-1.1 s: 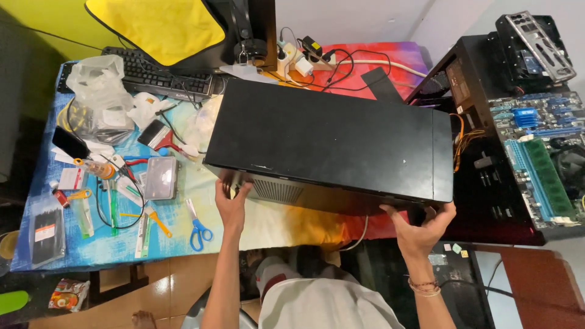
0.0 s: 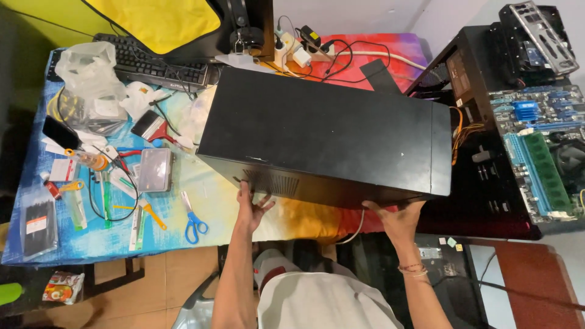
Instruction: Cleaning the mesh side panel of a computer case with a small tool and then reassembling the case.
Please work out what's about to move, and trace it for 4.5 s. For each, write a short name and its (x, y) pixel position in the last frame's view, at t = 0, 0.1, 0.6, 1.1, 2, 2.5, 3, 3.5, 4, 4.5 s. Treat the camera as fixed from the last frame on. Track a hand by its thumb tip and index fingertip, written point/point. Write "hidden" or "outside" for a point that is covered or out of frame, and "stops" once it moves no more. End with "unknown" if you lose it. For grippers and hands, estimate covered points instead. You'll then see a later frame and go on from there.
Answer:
left hand: (241, 177)/(241, 188) (241, 177)/(250, 186) (235, 177)/(247, 186) (241, 178)/(268, 192) (239, 181)/(233, 164) (243, 177)/(231, 149) (247, 187)/(229, 160) (253, 198)/(239, 180) (251, 196)/(236, 175) (250, 195)/(248, 178)
right hand: (367, 200)/(408, 174) (371, 203)/(404, 183) (364, 207)/(386, 192) (362, 207)/(387, 191) (362, 207)/(380, 198) (365, 209)/(380, 196) (358, 208)/(373, 200) (360, 208)/(369, 217) (350, 211)/(354, 225) (298, 205)/(315, 199)

